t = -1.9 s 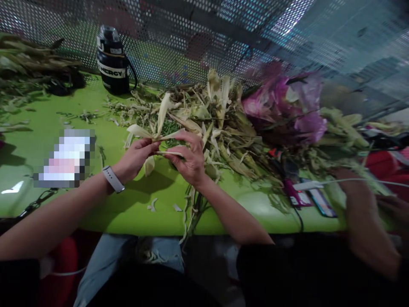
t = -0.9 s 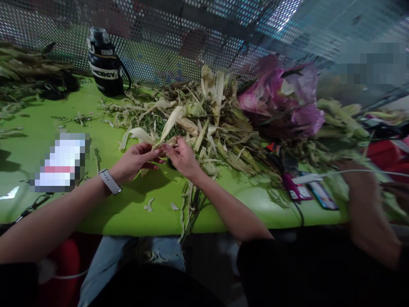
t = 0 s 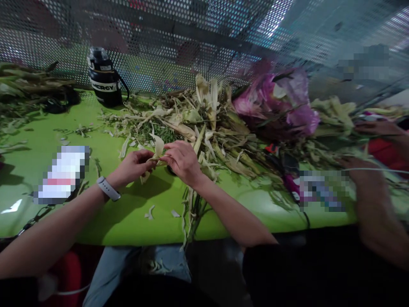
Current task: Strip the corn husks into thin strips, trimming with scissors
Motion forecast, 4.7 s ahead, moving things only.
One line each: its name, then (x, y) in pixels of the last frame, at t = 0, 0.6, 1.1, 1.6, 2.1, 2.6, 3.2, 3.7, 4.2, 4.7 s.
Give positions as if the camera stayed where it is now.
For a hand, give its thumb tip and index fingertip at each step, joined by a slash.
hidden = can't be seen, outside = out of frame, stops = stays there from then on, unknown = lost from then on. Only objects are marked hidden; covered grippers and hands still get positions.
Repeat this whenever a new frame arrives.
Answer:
pale corn husk strips: (157, 155) (160, 154) (149, 150) (151, 154) (157, 156) (157, 157) (156, 157) (156, 158) (157, 158) (155, 154)
left hand: (160, 164)/(157, 165) (162, 161)/(161, 158) (153, 150)/(151, 151) (155, 160)/(156, 158) (161, 162)/(162, 162) (159, 157)/(158, 158) (160, 160)/(155, 157) (162, 163)/(158, 159) (161, 164)/(159, 160) (159, 159)/(157, 156)
right hand: (159, 159)/(162, 159) (162, 152)/(166, 152) (157, 161)/(158, 151) (159, 160)/(162, 159) (163, 152)/(168, 156) (167, 154)/(165, 150) (158, 162)/(164, 158) (159, 160)/(163, 149) (162, 161)/(160, 148) (163, 162)/(162, 145)

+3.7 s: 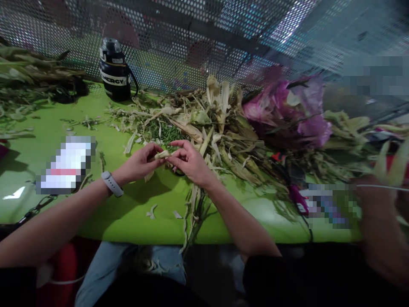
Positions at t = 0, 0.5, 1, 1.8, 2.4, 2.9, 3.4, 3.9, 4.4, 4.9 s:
pale corn husk strips: (162, 155) (163, 156) (162, 151) (171, 167) (171, 165) (165, 160) (171, 152) (171, 150) (175, 144) (158, 151)
left hand: (168, 161)/(164, 157) (167, 162)/(165, 158) (165, 157)/(163, 153) (170, 169)/(173, 171) (175, 162)/(172, 172) (171, 164)/(169, 171) (169, 156)/(169, 160) (167, 154)/(166, 139) (172, 164)/(171, 140) (162, 145)/(162, 151)
right hand: (166, 158)/(170, 147) (169, 160)/(167, 146) (169, 160)/(169, 143) (167, 156)/(169, 159) (184, 138)/(178, 147) (170, 152)/(173, 159) (188, 137)/(189, 145) (165, 158)/(165, 159) (179, 146)/(176, 148) (166, 156)/(174, 153)

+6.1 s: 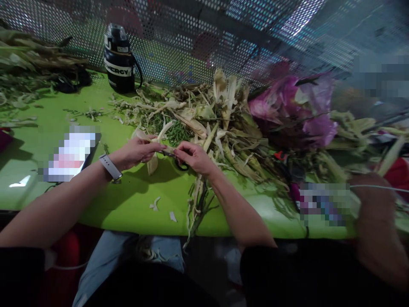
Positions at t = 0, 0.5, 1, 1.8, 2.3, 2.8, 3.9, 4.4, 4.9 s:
pale corn husk strips: (158, 145) (170, 156) (173, 168) (168, 158) (175, 150) (175, 149) (171, 154) (172, 159) (168, 143)
left hand: (168, 147)/(159, 148) (173, 153)/(171, 162) (180, 169)/(171, 178) (178, 161)/(175, 164) (174, 155)/(172, 143) (173, 153)/(172, 137) (177, 155)/(176, 160) (177, 162)/(175, 168) (167, 144)/(172, 142)
right hand: (173, 151)/(179, 158) (195, 135)/(198, 151) (174, 146)/(180, 162) (181, 158)/(188, 166) (177, 155)/(176, 149) (175, 153)/(172, 148) (175, 160)/(175, 154) (177, 155)/(182, 158) (181, 145)/(178, 148)

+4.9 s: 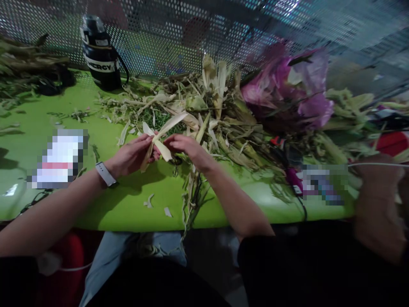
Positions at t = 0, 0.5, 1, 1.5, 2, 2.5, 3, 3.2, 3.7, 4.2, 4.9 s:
pale corn husk strips: (156, 140) (156, 139) (155, 135) (150, 131) (150, 136) (150, 135) (149, 137) (146, 135) (145, 136) (143, 137) (157, 143)
left hand: (154, 141)/(160, 138) (158, 141)/(160, 146) (150, 130)/(158, 131) (151, 138)/(151, 119) (148, 131)/(146, 133) (152, 134)/(153, 134) (148, 134)/(150, 135) (144, 133)/(146, 131) (145, 132)/(144, 130) (148, 134)/(146, 130) (154, 149)/(160, 145)
right hand: (169, 141)/(167, 144) (157, 152)/(164, 157) (156, 149)/(158, 154) (158, 145)/(159, 153) (163, 143)/(161, 152) (169, 139)/(164, 142) (163, 141)/(167, 151) (171, 134)/(172, 136) (152, 160)/(152, 160) (154, 156)/(151, 155) (163, 144)/(160, 145)

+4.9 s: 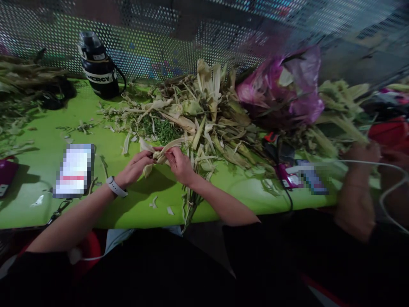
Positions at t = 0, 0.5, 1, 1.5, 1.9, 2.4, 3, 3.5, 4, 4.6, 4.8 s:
pale corn husk strips: (159, 153) (153, 147) (154, 150) (159, 157) (157, 153) (153, 152) (159, 154) (159, 154) (157, 149) (158, 153) (159, 154)
left hand: (156, 159)/(162, 155) (156, 148)/(149, 145) (158, 163)/(158, 158) (161, 164)/(162, 165) (162, 160)/(161, 142) (152, 148)/(149, 145) (157, 158)/(163, 155) (160, 157)/(160, 153) (156, 153)/(156, 151) (161, 157)/(160, 154) (161, 158)/(161, 154)
right hand: (164, 154)/(162, 154) (157, 160)/(162, 150) (157, 164)/(157, 163) (163, 155)/(167, 158) (163, 153)/(166, 157) (158, 163)/(159, 163) (163, 153)/(165, 155) (165, 151)/(166, 154) (167, 153)/(165, 146) (161, 155)/(162, 150) (162, 157)/(164, 157)

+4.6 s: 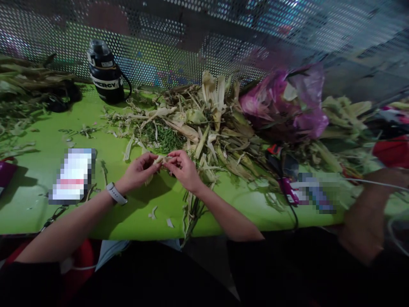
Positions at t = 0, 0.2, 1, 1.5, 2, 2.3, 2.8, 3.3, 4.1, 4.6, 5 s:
pale corn husk strips: (160, 161) (161, 162) (164, 165) (163, 165) (165, 166) (168, 166) (169, 169) (169, 168) (165, 170) (163, 170) (164, 178)
left hand: (163, 166)/(162, 162) (163, 166)/(163, 162) (162, 168)/(162, 162) (164, 166)/(162, 161) (165, 168)/(163, 163) (165, 171)/(168, 162) (166, 170)/(170, 164) (167, 172)/(170, 165) (165, 177)/(168, 164) (165, 178)/(168, 162) (165, 184)/(171, 161)
right hand: (164, 164)/(164, 158) (165, 165)/(166, 165) (168, 169)/(168, 167) (168, 168)/(169, 168) (169, 168)/(170, 168) (170, 171)/(173, 162) (173, 172)/(171, 161) (171, 171)/(167, 154) (169, 171)/(168, 160) (164, 170)/(170, 164) (163, 175)/(166, 175)

